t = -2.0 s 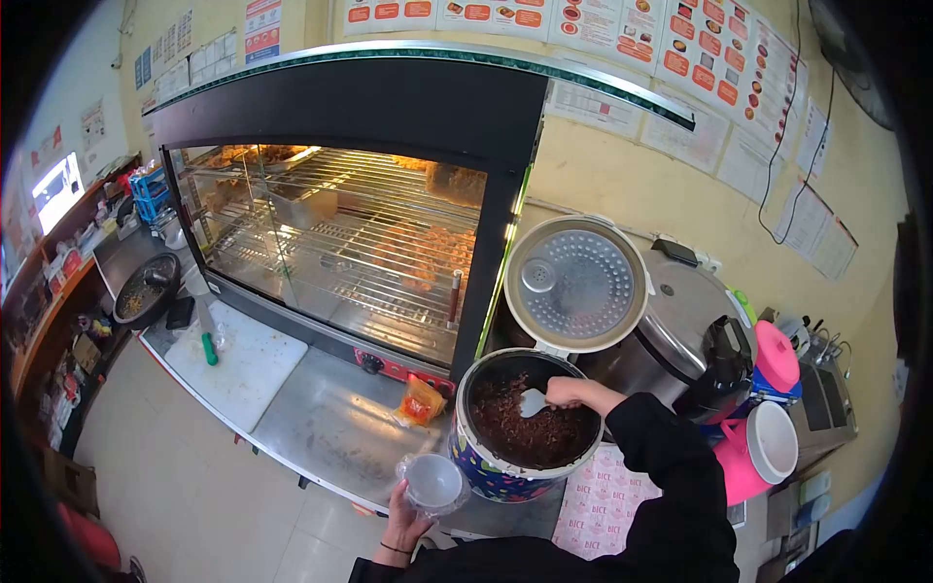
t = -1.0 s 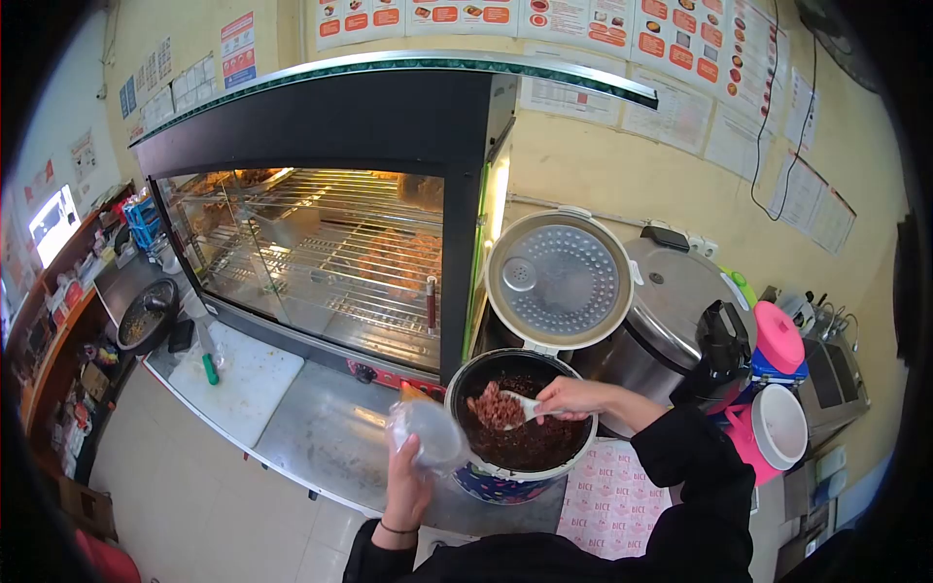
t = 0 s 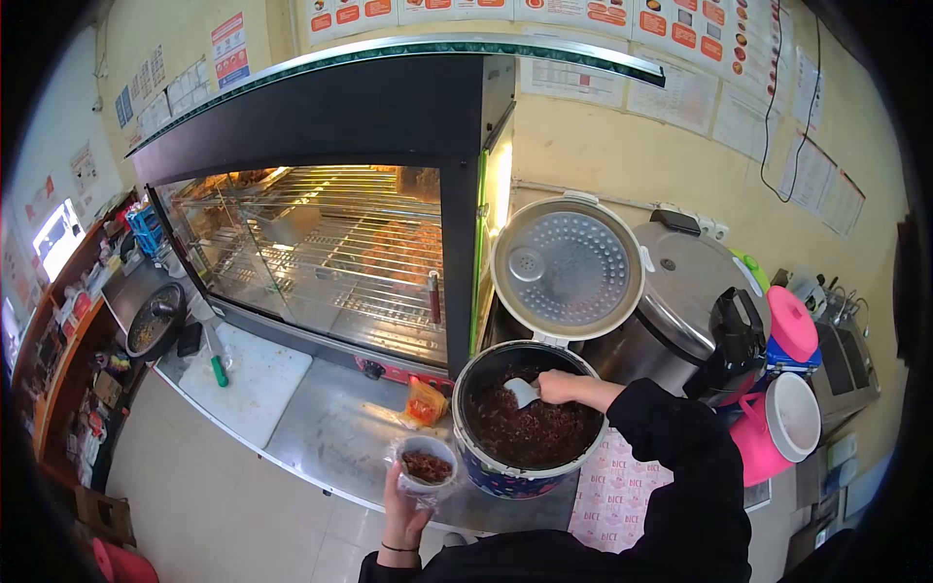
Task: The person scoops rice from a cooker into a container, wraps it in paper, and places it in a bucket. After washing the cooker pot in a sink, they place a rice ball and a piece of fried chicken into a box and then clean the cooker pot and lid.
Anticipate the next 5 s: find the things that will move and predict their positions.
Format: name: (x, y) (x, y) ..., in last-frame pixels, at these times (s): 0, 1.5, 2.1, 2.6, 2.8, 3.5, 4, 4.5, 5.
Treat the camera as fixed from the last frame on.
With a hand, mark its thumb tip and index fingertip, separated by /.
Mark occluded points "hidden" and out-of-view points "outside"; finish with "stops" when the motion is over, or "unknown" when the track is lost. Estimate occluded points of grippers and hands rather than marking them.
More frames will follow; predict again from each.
white rice paddle: (523, 391) hidden (524, 390) (508, 418) (543, 398) (536, 418) (548, 432) (522, 432) (528, 374)
small plastic-lined white bowl: (426, 466) (453, 433) (424, 455) (429, 456) (428, 458) (427, 465) (435, 466) (438, 462) (488, 396)
molded portion of red rice: (426, 466) (454, 432) (424, 453) (429, 456) (428, 456) (427, 464) (435, 466) (439, 461) (491, 390)
left hand: (394, 463)/(419, 453) (418, 435)/(446, 411) (389, 455)/(415, 438) (394, 455)/(420, 440) (395, 457)/(421, 442) (395, 464)/(419, 448) (402, 464)/(429, 449) (406, 460)/(430, 444) (459, 390)/(479, 373)
right hand: (543, 394)/(536, 391) (574, 390)/(575, 388) (542, 401)/(545, 400) (531, 418)/(512, 415) (565, 408)/(561, 408) (556, 427)/(556, 426) (566, 421)/(563, 424) (530, 439)/(518, 438) (554, 401)/(531, 369)

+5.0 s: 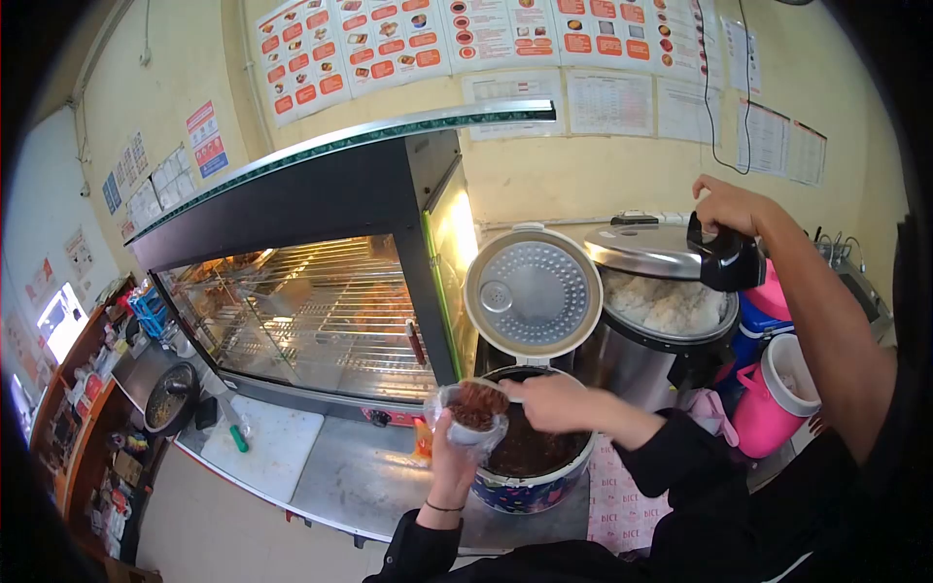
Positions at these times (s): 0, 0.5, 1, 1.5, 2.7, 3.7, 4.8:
white rice paddle: (503, 391) (504, 413) (531, 430) (489, 447) (482, 392) hidden (518, 435)
small plastic-lined white bowl: (471, 415) (489, 415) (413, 467) (436, 477) (421, 445) (455, 497) (434, 473)
molded portion of red rice: (472, 410) (441, 439) (412, 464) (437, 474) (421, 441) (454, 495) (433, 471)
left hand: (443, 413)/(460, 397) (451, 406)/(486, 388) (380, 464)/(408, 449) (401, 474)/(431, 460) (387, 446)/(414, 423) (418, 498)/(448, 481) (402, 478)/(427, 457)
right hand: (531, 410)/(505, 386) (527, 407)/(543, 418) (550, 424)/(555, 427) (504, 447)/(506, 449) (504, 405)/(513, 411) (559, 418)/(560, 417) (537, 433)/(521, 436)

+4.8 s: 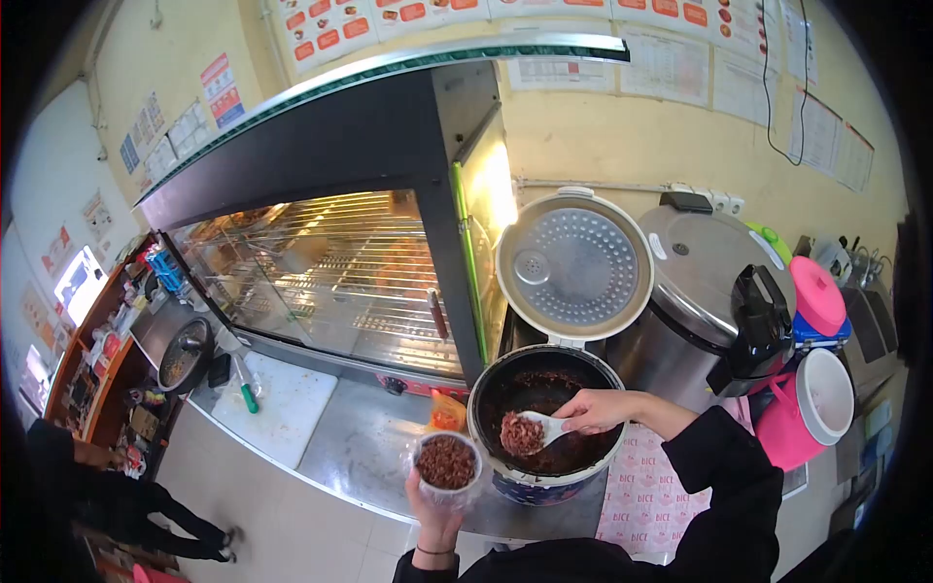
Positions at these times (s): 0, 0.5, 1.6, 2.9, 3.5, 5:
white rice paddle: (542, 429) (510, 385) (584, 431) (540, 420) (519, 426) (563, 377)
small plastic-lined white bowl: (446, 465) (478, 420) (432, 451) (447, 450) (449, 448) (430, 444)
molded portion of red rice: (446, 462) (477, 415) (432, 449) (447, 447) (449, 445) (430, 440)
left hand: (411, 469)/(440, 444) (436, 421)/(472, 391) (394, 452)/(422, 428) (408, 451)/(437, 430) (410, 449)/(440, 429) (394, 441)/(423, 420)
right hand: (564, 430)/(546, 430) (554, 409)/(544, 396) (599, 419)/(599, 417) (554, 416)/(557, 421) (535, 428)/(537, 430) (575, 389)/(586, 393)

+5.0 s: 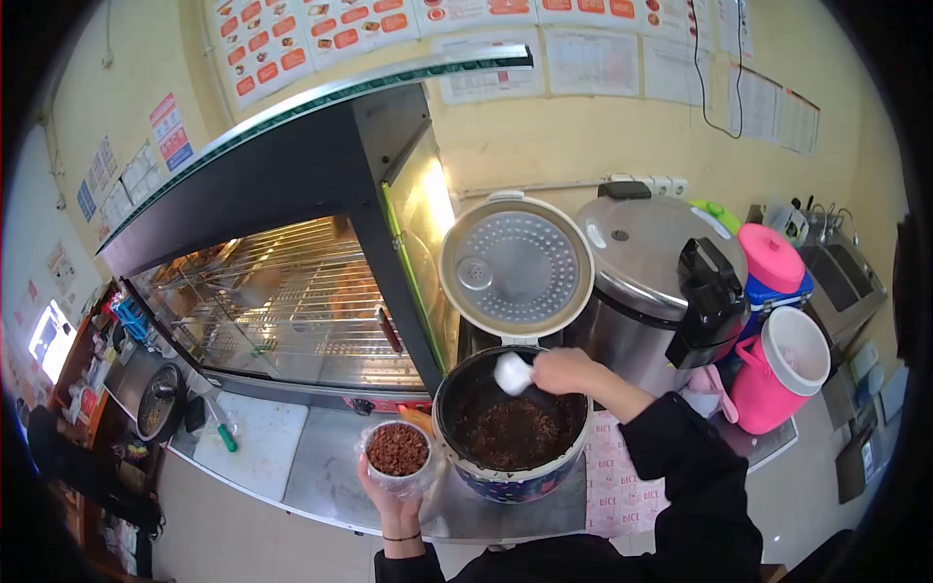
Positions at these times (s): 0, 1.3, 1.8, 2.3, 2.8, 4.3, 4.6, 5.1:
white rice paddle: (518, 373) (470, 386) (480, 375) (521, 390) (522, 417) (492, 402) (456, 394) (415, 466)
small plastic-lined white bowl: (398, 453) (415, 473) (409, 474) (409, 477) (434, 488) (425, 482) stops
molded portion of red rice: (398, 449) (414, 468) (409, 470) (408, 472) (432, 481) (425, 477) (429, 470) (423, 480)
left hand: (363, 454)/(388, 432) (374, 464)/(402, 446) (374, 465)/(397, 445) (367, 470)/(390, 448) (384, 481)/(415, 458) (386, 478)/(412, 454) (390, 476)/(416, 452) (377, 481)/(409, 451)
right hand: (530, 382)/(544, 385) (485, 410)/(501, 414) (503, 405)/(513, 410) (551, 392)/(556, 389) (553, 418)/(552, 417) (522, 426)/(528, 433) (503, 417)/(499, 417) (472, 462)/(483, 469)

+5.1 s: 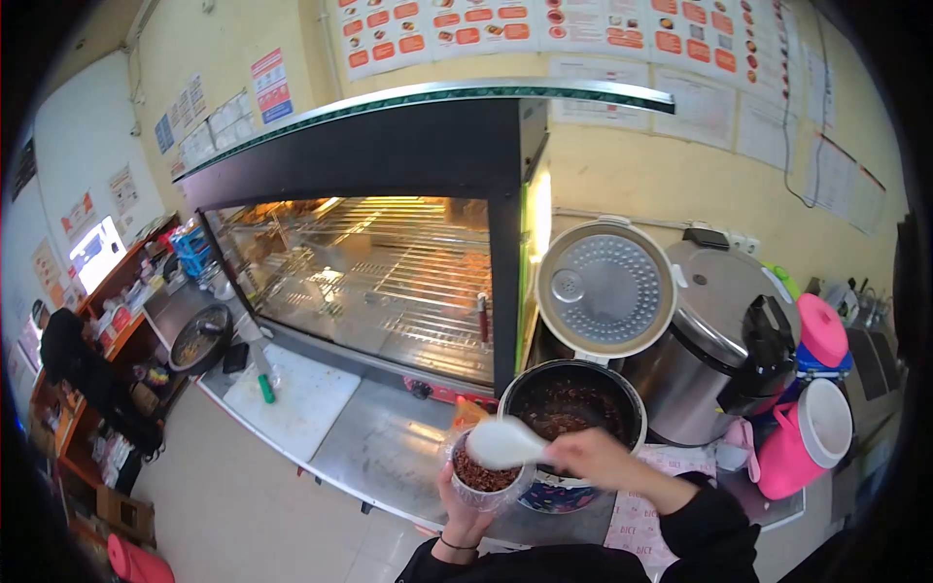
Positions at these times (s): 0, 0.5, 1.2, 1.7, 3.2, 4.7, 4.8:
white rice paddle: (515, 445) (728, 491) (773, 495) stops
small plastic-lined white bowl: (485, 466) (555, 506) (685, 499) (670, 504) (746, 486) stops
pink printed rice wrapping paper: (649, 517) (649, 517) (649, 517) (649, 517) (660, 511) (674, 504) (671, 505)
molded portion of red rice: (484, 468) (558, 504) (688, 497) hidden (673, 505) hidden hidden
left hand: (444, 460)/(480, 437) (528, 487)/(569, 480) (659, 520)/(649, 509) (653, 556)/(655, 534) (677, 488)/(676, 482) (687, 505)/(698, 484) (678, 519)/(687, 497)
right hand: (547, 455)/(550, 465) (730, 499)/(733, 504) (711, 493)/(698, 486) (678, 511)/(674, 506) (708, 489)/(713, 474) (687, 517)/(681, 502) (687, 519)/(684, 502)

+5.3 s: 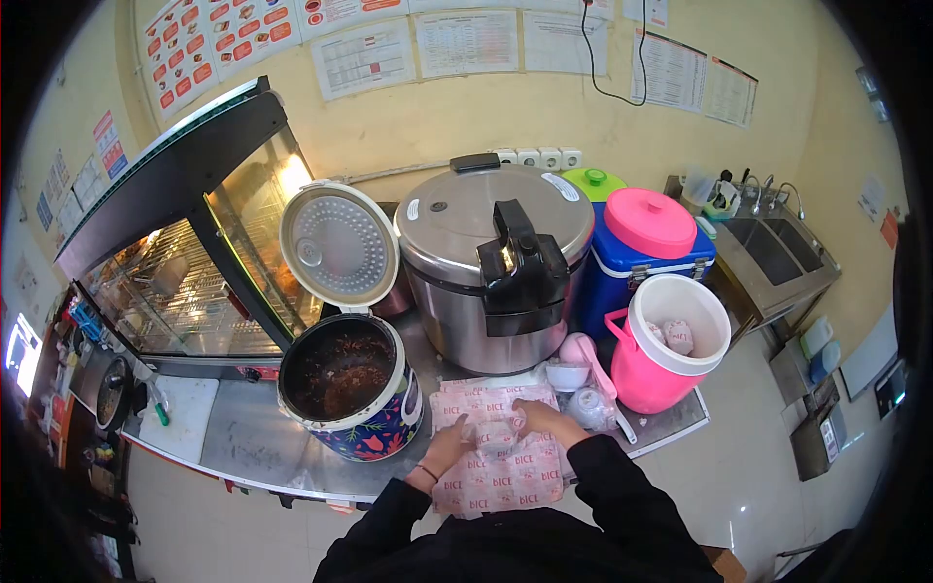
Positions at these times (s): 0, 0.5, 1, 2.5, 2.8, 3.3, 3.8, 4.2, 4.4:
pink printed rice wrapping paper: (496, 434) (495, 444) (520, 425) hidden hidden hidden hidden hidden hidden
black inner cooker pot: (340, 369) (340, 369) (340, 369) (340, 369) (340, 369) (341, 368) (336, 312) (800, 407) (828, 423)
left hand: (470, 437)/(468, 423) (487, 466)/(474, 442) (492, 428)/(504, 406) (459, 457)/(455, 443) (281, 394)/(272, 395) (287, 385)/(289, 393) (241, 371)/(243, 362) (701, 462)/(710, 458) (746, 454)/(752, 459)
right hand: (522, 438)/(517, 419) (509, 462)/(517, 429) (527, 396)/(511, 401) (627, 302)/(632, 295) (402, 353)/(417, 347) (399, 347)/(409, 347) (454, 292)/(458, 299) (838, 366)/(838, 371) (846, 392)/(849, 394)

